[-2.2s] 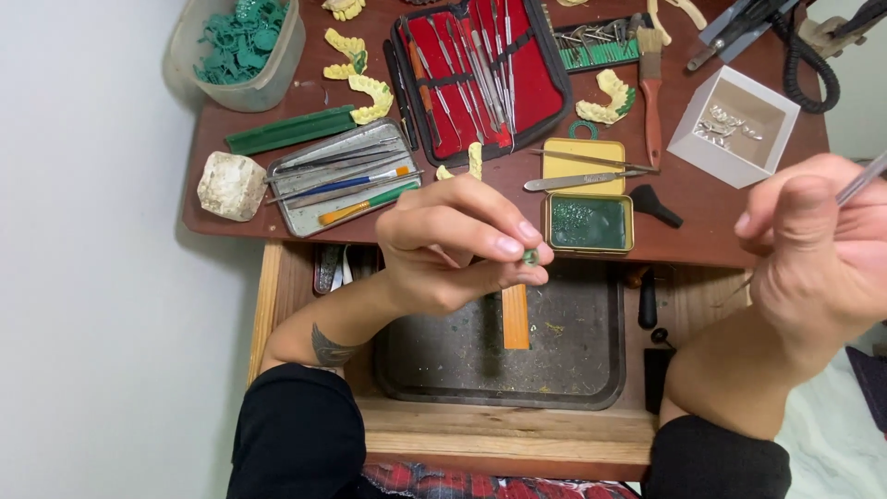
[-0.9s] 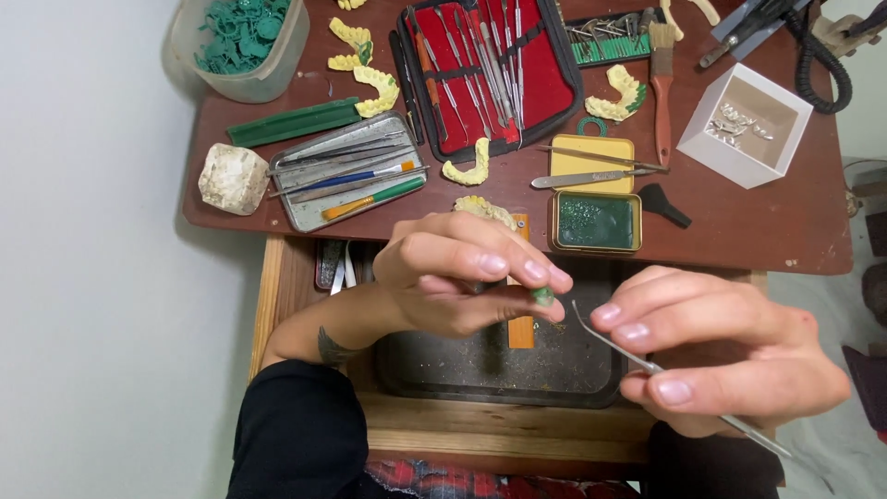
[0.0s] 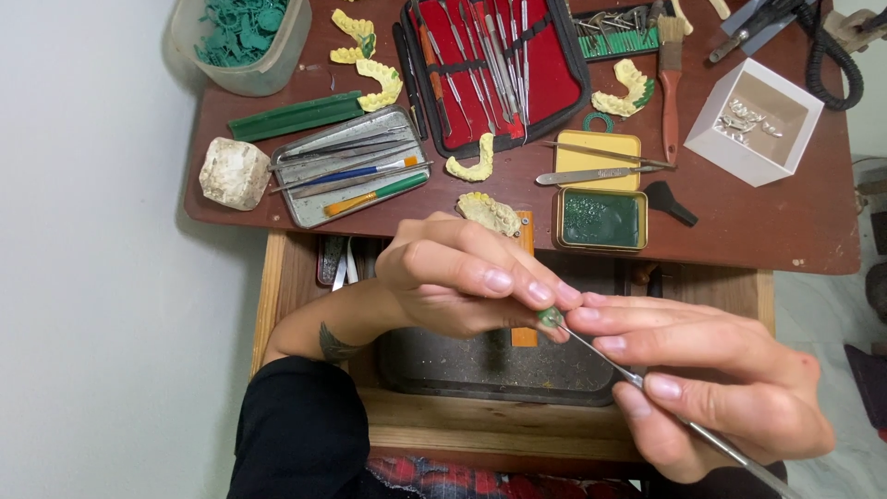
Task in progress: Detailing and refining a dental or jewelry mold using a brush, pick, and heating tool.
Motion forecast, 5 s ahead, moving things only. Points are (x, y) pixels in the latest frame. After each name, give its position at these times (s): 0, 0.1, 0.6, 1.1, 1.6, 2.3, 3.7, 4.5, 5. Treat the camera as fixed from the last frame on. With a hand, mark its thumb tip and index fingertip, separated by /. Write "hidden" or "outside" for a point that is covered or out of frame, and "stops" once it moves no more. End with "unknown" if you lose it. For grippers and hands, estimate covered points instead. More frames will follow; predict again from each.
small green wax tooth cap: (549, 317) (549, 318) (548, 321) (544, 320) (553, 310) (563, 300) (572, 296) (579, 293) (582, 292)
double-ended steel dental pick: (689, 423) (687, 422) (676, 422) (674, 424) (681, 413) (691, 401) (710, 391) (721, 387) (724, 386)
left hand: (555, 335)/(506, 284) (554, 338)/(508, 287) (548, 331)/(508, 292) (544, 329)/(507, 298) (541, 313)/(514, 289) (519, 302)/(526, 288) (541, 303)/(537, 303) (552, 315)/(550, 315) (555, 321)/(558, 323)
right hand: (631, 386)/(659, 387) (630, 384)/(656, 386) (626, 388)/(647, 385) (622, 389)/(645, 387) (626, 373)/(649, 380) (628, 364)/(656, 366) (642, 357)/(673, 356) (658, 355)/(688, 354) (661, 353)/(692, 353)

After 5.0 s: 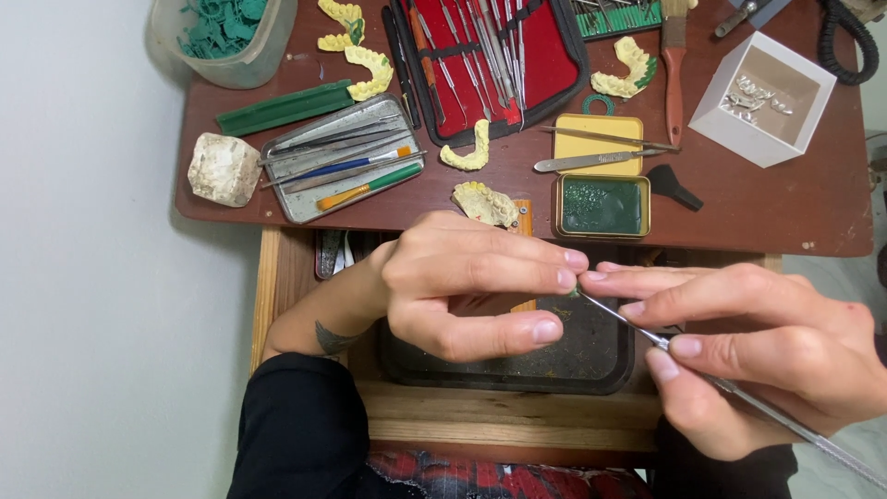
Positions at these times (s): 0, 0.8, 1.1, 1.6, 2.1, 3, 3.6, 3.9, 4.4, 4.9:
small green wax tooth cap: (575, 290) (573, 287) (571, 282) (568, 270) (572, 264) (578, 264) (568, 272) (561, 272) (566, 284) (566, 289)
double-ended steel dental pick: (728, 385) (729, 384) (702, 398) (677, 384) (677, 389) (694, 384) (726, 373) (717, 376) (695, 389) (698, 385)
left hand: (547, 320)/(549, 323) (539, 325)/(539, 328) (538, 316)/(537, 310) (545, 300)/(545, 289) (547, 309)/(541, 309) (547, 329)/(550, 325) (555, 289)/(562, 284) (570, 291)/(534, 270) (570, 301)/(502, 283) (563, 294)/(499, 290)
right hand: (661, 351)/(693, 351) (683, 364)/(702, 355) (659, 368)/(691, 368) (631, 353)/(658, 348) (630, 360)/(654, 354) (653, 357)/(676, 352) (666, 347)/(699, 341) (650, 346)/(691, 341) (643, 359)/(673, 356) (642, 357)/(670, 351)

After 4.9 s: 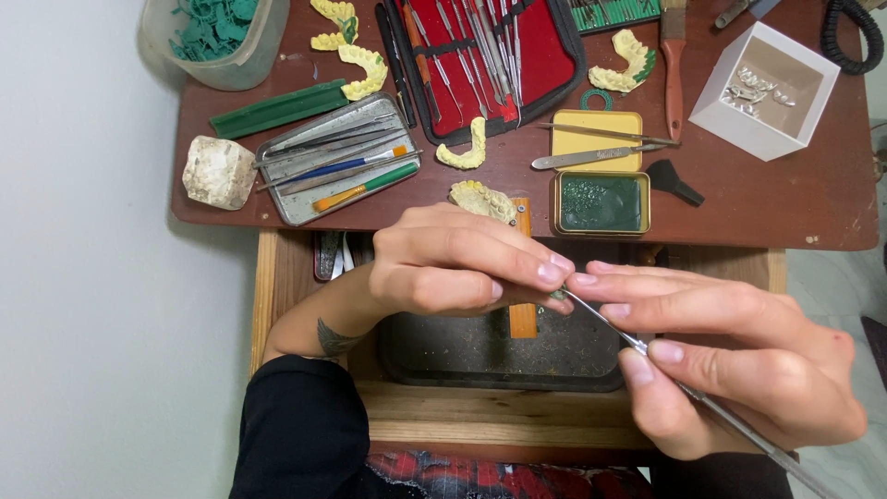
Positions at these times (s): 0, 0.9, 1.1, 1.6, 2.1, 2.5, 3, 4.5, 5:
small green wax tooth cap: (557, 294) (559, 298) (562, 301) (559, 303) (555, 308) (551, 314) (552, 307) (556, 306) (559, 299)
double-ended steel dental pick: (693, 391) (705, 391) (713, 389) (716, 392) (737, 405) (715, 418) (699, 408) (704, 404) (708, 403)
left hand: (555, 298)/(488, 296) (516, 288)/(490, 296) (515, 289)/(489, 300) (511, 284)/(490, 302) (516, 296)/(493, 311) (557, 327)/(536, 320) (550, 322)/(527, 314) (554, 314)/(530, 310) (554, 311)/(548, 301)
right hand: (636, 362)/(664, 356) (642, 353)/(679, 355) (648, 353)/(683, 360) (654, 352)/(687, 359) (681, 372)/(707, 379) (651, 381)/(675, 380) (638, 370)/(666, 374) (642, 364)/(667, 374) (646, 365)/(680, 371)

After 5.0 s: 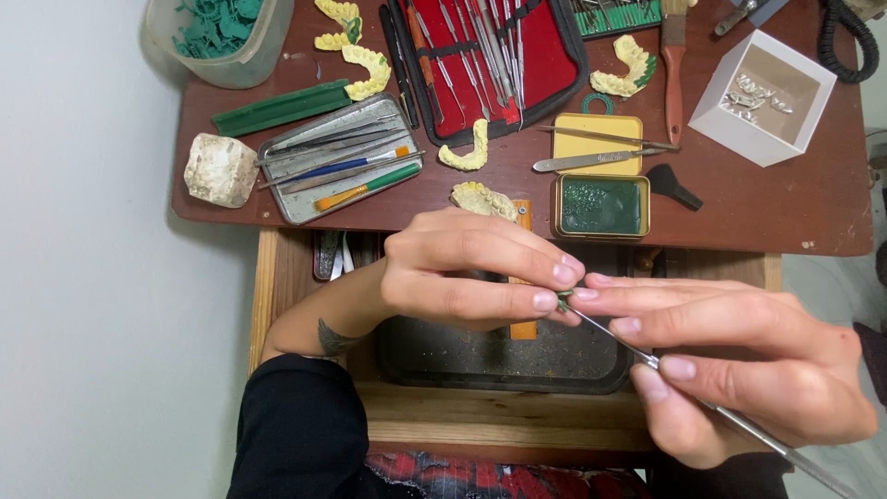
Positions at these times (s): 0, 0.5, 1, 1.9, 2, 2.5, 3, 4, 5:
small green wax tooth cap: (564, 299) (554, 310) (552, 313) (562, 312) (563, 310) (564, 306) (563, 307) (577, 272) (584, 294)
double-ended steel dental pick: (710, 403) (677, 424) (677, 422) (685, 419) (686, 418) (690, 414) (708, 412) (732, 317) (742, 296)
left hand: (559, 311)/(554, 301) (530, 319)/(538, 313) (532, 323)/(537, 316) (542, 316)/(549, 315) (546, 316)/(550, 312) (543, 317)/(551, 311) (548, 315)/(554, 310) (576, 286)/(566, 278) (558, 304)/(569, 300)
right hand: (648, 366)/(682, 372) (624, 383)/(659, 389) (623, 385)/(655, 389) (623, 377)/(653, 381) (627, 377)/(657, 379) (640, 376)/(670, 378) (650, 375)/(679, 379) (593, 279)/(657, 312) (602, 291)/(688, 294)

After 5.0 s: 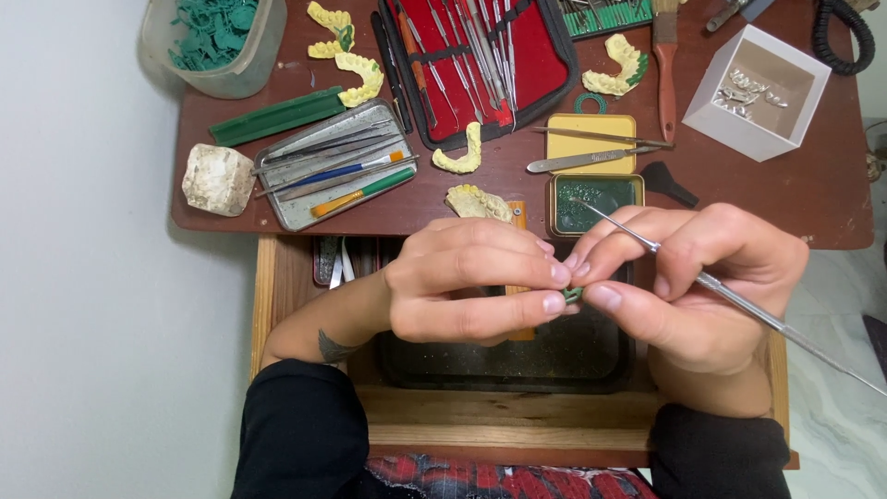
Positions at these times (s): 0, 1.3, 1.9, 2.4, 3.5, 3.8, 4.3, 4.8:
small green wax tooth cap: (571, 294) (569, 293) (569, 297) (575, 298) (621, 200) (610, 211) (567, 226) (572, 267)
double-ended steel dental pick: (726, 292) (724, 286) (726, 294) (726, 305) (737, 276) (732, 288) (694, 313) (668, 360)
pale yellow plaster dental cast with red marks: (478, 202) (478, 202) (478, 202) (478, 202) (478, 202) (478, 211) (527, 216) hidden
left hand: (544, 304)/(555, 301) (540, 315)/(552, 305) (542, 320)/(554, 309) (543, 322)/(553, 316) (472, 222)/(482, 176) (451, 208)/(465, 174) (517, 195)/(514, 186) (540, 266)/(539, 254)
right hand: (590, 291)/(674, 291) (591, 293)/(670, 284) (588, 299)/(672, 295) (589, 301)/(670, 297) (611, 221)/(690, 255) (597, 232)/(685, 270) (556, 249)/(650, 283) (549, 275)/(636, 336)

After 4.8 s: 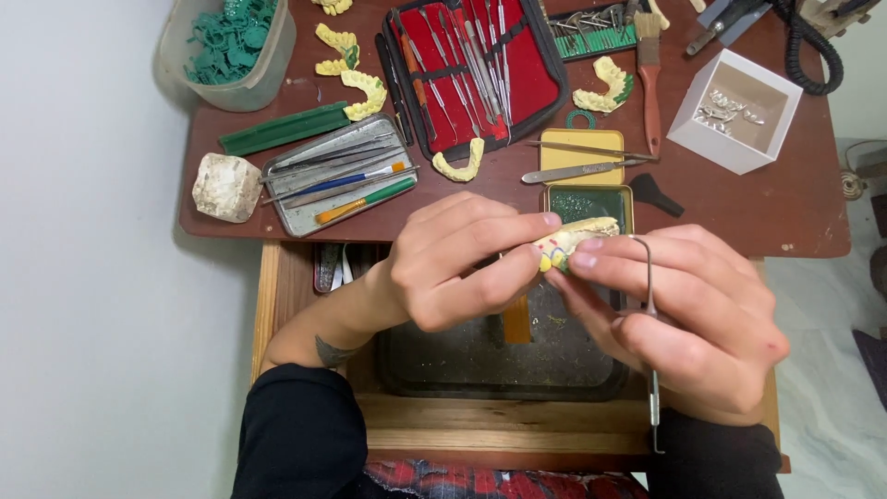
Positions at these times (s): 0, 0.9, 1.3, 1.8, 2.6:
small green wax tooth cap: (564, 263) (564, 266) (520, 185) (474, 101) (486, 150)
double-ended steel dental pick: (651, 347) (650, 344) (670, 344) hidden hidden
pale yellow plaster dental cast with red marks: (574, 240) (569, 234) (565, 245) (490, 135) (498, 164)
left hand: (535, 262)/(534, 252) (536, 275)/(546, 274) (545, 273)/(564, 265) (480, 126)/(486, 90) (500, 171)/(470, 107)
right hand: (544, 272)/(623, 326) (563, 286)/(621, 330) (582, 299)/(630, 323) (670, 109)/(680, 119) (506, 94)/(540, 104)

